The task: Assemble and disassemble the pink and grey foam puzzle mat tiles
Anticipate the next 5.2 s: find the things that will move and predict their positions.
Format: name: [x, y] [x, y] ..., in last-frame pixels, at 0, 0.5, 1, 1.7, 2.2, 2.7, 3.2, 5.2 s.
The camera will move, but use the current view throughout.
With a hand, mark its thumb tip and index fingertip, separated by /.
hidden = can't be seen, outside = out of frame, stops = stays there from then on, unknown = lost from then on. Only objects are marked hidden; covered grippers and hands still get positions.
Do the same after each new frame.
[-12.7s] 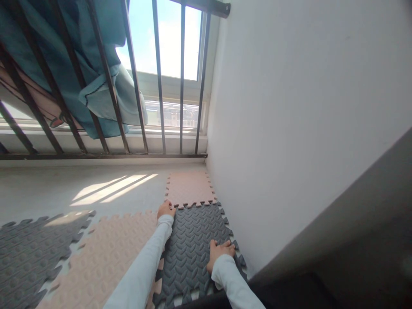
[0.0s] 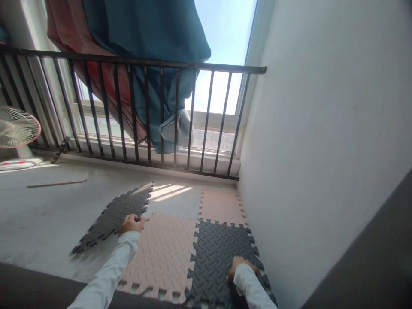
grey foam puzzle tile: [119, 215] [176, 203] [181, 202] stops
left hand: [140, 218]/[138, 219] [196, 215]/[193, 215] [199, 220]/[196, 219] [197, 220]/[196, 219] [201, 224]/[200, 214] [202, 224]/[201, 215] [202, 223]/[201, 215] [188, 226]/[185, 217]

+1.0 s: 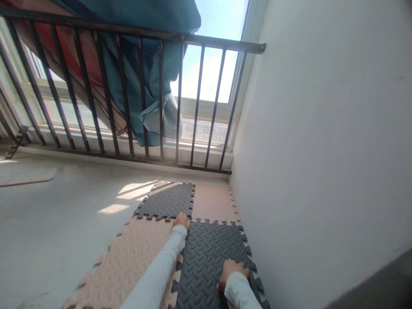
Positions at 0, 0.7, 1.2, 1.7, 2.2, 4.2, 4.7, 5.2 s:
left hand: [187, 219]/[185, 218] [186, 220]/[184, 217] [190, 223]/[190, 212] [192, 223]/[190, 213] [191, 222]/[191, 213] [176, 226]/[173, 216] [172, 227]/[170, 217] [161, 225]/[159, 215]

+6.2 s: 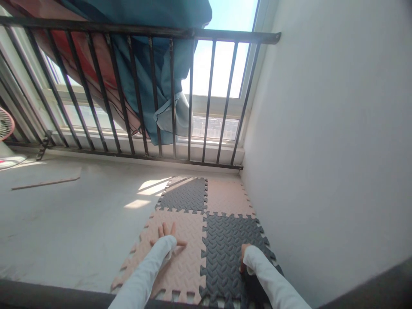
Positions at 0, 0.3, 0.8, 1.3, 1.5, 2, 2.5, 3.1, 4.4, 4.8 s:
left hand: [184, 244]/[173, 224] [183, 248]/[174, 225] [181, 251]/[173, 228] [180, 251]/[173, 227] [180, 251]/[173, 227] [180, 253]/[172, 229] [180, 253]/[171, 229] [177, 255]/[172, 230] stops
right hand: [239, 268]/[239, 255] [216, 226]/[216, 220] [200, 205]/[201, 200] [198, 201]/[202, 200] [199, 196]/[203, 192] [197, 192]/[203, 187] [196, 193]/[204, 190] [195, 189]/[202, 184] [198, 184]/[204, 181] [198, 184]/[204, 181]

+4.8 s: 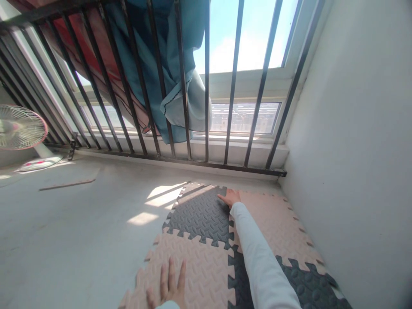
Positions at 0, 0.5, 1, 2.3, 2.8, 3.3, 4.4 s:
left hand: outside/[184, 266] [192, 308]/[184, 260] outside/[185, 300] outside outside outside outside
right hand: [219, 195]/[227, 189] [243, 265]/[244, 248] outside outside outside outside outside

